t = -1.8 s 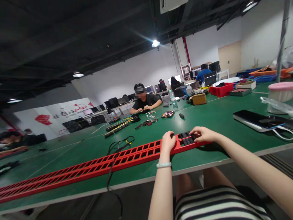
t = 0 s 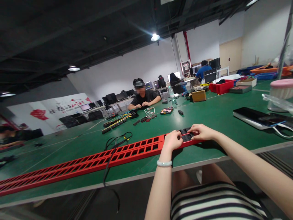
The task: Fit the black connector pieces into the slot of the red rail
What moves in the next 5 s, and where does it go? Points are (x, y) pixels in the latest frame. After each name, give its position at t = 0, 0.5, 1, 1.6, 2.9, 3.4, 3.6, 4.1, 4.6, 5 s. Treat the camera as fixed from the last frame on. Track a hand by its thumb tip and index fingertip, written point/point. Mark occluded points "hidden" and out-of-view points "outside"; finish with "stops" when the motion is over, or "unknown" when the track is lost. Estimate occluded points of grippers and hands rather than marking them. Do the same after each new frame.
black connector pieces: (184, 131) (184, 131) (184, 131) (186, 131) (190, 131) stops
left hand: (181, 138)/(181, 139) (181, 138)/(180, 139) (175, 130)/(178, 132) (182, 134)/(182, 129) (192, 144)/(194, 136) stops
right hand: (193, 139)/(189, 134) (193, 139)/(190, 134) (194, 140)/(190, 136) (193, 137)/(186, 126) (194, 136)/(194, 131) (195, 138)/(193, 132) stops

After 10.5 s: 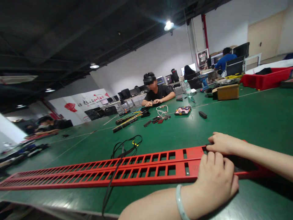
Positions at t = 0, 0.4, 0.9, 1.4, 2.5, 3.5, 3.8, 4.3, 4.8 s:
black connector pieces: (209, 147) (210, 148) (214, 138) (207, 128) hidden (210, 138) (210, 138) hidden hidden
black connector pieces: (239, 167) (239, 167) (239, 167) (239, 167) (239, 167) (213, 161) (212, 160) (209, 136) (198, 135)
left hand: (238, 179)/(226, 164) (234, 176)/(225, 164) (234, 176)/(226, 165) (218, 154)/(213, 153) (199, 145)/(197, 144) (201, 145)/(197, 144) (200, 145)/(197, 145) (204, 143)/(205, 139) (204, 146)/(206, 130)
right hand: (207, 147)/(211, 148) (208, 145)/(211, 146) (211, 136)/(216, 143) (206, 127)/(207, 131) unknown

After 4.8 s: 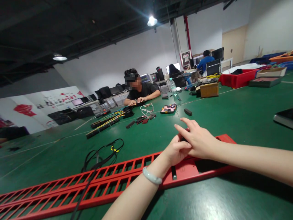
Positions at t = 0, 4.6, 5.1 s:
black connector pieces: (185, 136) hidden (177, 154)

